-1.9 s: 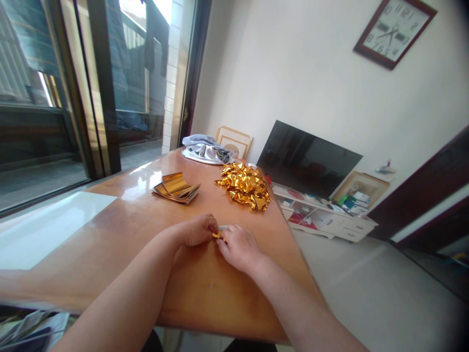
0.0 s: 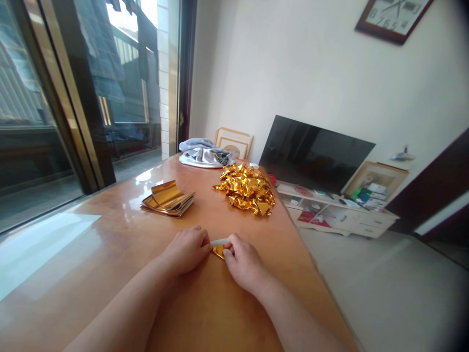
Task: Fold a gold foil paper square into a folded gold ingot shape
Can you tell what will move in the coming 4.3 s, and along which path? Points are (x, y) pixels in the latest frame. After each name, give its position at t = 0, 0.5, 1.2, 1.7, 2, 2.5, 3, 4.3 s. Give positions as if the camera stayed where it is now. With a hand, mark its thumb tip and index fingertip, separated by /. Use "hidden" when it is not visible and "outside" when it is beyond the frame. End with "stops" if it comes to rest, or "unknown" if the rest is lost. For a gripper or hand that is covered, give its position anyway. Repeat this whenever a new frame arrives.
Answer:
folded gold foil paper: (218, 248) (221, 247) (221, 247) (222, 247) (228, 246) (229, 248) (226, 248) (231, 248)
left hand: (210, 245)/(205, 249) (210, 245)/(205, 248) (206, 243)/(205, 247) (209, 244)/(205, 245) (217, 248)/(221, 251) (220, 252)/(224, 255) (216, 249)/(220, 244) (228, 260)/(223, 254)
right hand: (229, 251)/(227, 251) (228, 260)/(221, 263) (230, 263)/(222, 264) (229, 264)/(222, 263) (230, 265)/(221, 261) (234, 270)/(228, 269) (235, 269)/(230, 271) (239, 238)/(237, 234)

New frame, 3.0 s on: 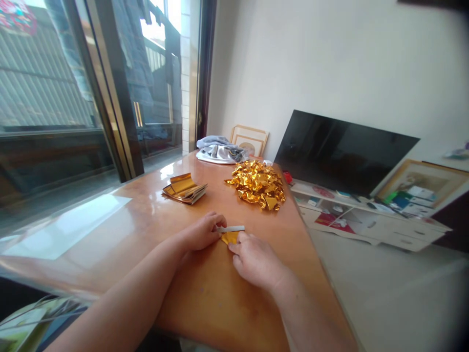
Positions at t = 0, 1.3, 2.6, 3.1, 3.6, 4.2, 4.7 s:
left hand: (221, 235)/(226, 231) (231, 245)/(227, 240) (238, 250)/(233, 245) (239, 249)/(235, 249) (238, 240)/(231, 245) (226, 239)/(227, 239) (224, 241)/(230, 240)
right hand: (236, 253)/(233, 255) (244, 228)/(243, 224) (246, 235)/(247, 229) (249, 239)/(242, 241) (243, 246)/(242, 244) (240, 240)/(244, 244) (239, 238)/(247, 245)

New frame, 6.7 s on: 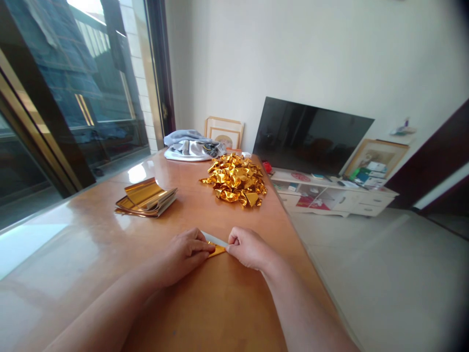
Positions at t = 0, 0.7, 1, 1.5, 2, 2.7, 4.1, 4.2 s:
folded gold foil paper: (215, 246) (214, 247) (213, 247) (213, 247) (214, 245) (215, 247) (209, 232) (208, 231)
left hand: (212, 254)/(218, 255) (208, 251)/(218, 253) (206, 251)/(218, 254) (209, 252)/(218, 257) (208, 253)/(220, 255) (205, 251)/(218, 256) (209, 237)/(212, 237) (210, 235)/(212, 237)
right hand: (231, 249)/(231, 248) (226, 248)/(232, 248) (227, 247)/(232, 248) (225, 248)/(229, 244) (219, 251)/(223, 247) (229, 236)/(232, 241) (219, 229)/(225, 228) (219, 228)/(224, 223)

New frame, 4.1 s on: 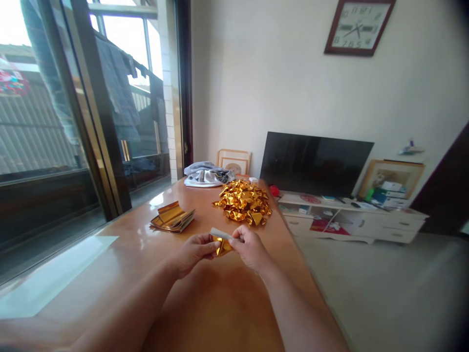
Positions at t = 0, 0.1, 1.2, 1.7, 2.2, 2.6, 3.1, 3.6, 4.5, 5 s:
folded gold foil paper: (221, 242) (221, 241) (223, 239) (220, 237) (220, 236) (223, 239) (221, 243) (217, 243) (204, 235) (146, 323)
left hand: (221, 245)/(224, 246) (222, 243)/(224, 246) (226, 241)/(229, 241) (223, 238)/(224, 242) (222, 237)/(222, 241) (225, 241)/(227, 243) (223, 243)/(225, 244) (222, 244)/(223, 245) (212, 232)/(213, 234) (137, 338)/(163, 314)
right hand: (229, 240)/(234, 240) (229, 239)/(233, 236) (231, 233)/(231, 240) (228, 235)/(226, 245) (220, 243)/(219, 252) (230, 237)/(231, 229) (229, 240)/(225, 237) (228, 245)/(220, 240) (219, 240)/(210, 231) (202, 301)/(188, 288)

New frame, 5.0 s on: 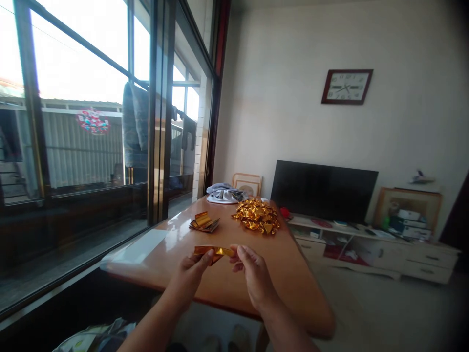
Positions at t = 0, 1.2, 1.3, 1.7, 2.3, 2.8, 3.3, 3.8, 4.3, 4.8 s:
folded gold foil paper: (215, 254) (208, 286) (208, 285) (209, 283) (216, 286) (216, 289) (217, 299) (218, 306) stops
left hand: (217, 253)/(222, 252) (212, 288)/(220, 282) (211, 288)/(220, 282) (209, 287)/(219, 278) (212, 283)/(222, 280) (209, 281)/(219, 273) (217, 293)/(225, 290) (212, 295)/(216, 299) (211, 294)/(212, 304) (212, 294)/(217, 287)
right hand: (241, 248)/(231, 248) (225, 283)/(217, 281) (225, 283)/(216, 280) (227, 280)/(221, 278) (236, 281)/(226, 285) (240, 283)/(233, 290) (227, 294)/(226, 288) (229, 301)/(229, 308) stops

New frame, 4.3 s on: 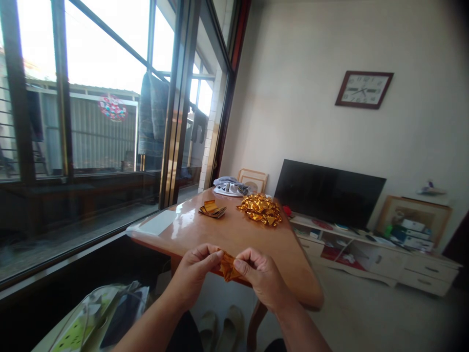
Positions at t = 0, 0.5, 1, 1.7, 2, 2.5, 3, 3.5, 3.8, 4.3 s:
left hand: (223, 254)/(223, 262) (224, 254)/(227, 252) (225, 259)/(228, 261) (223, 257)/(224, 269) (220, 249)/(229, 258) (220, 248)/(226, 258) (232, 262)/(232, 255) (233, 256)/(230, 260) (237, 258)/(235, 266) (233, 257)/(231, 264)
right hand: (238, 262)/(236, 267) (238, 261)/(236, 267) (237, 265)/(235, 270) (235, 268)/(235, 274) (237, 266)/(235, 271) (240, 261)/(238, 269) (239, 263)/(236, 270) (244, 255)/(240, 262) (242, 257)/(241, 265) (244, 252)/(241, 259)

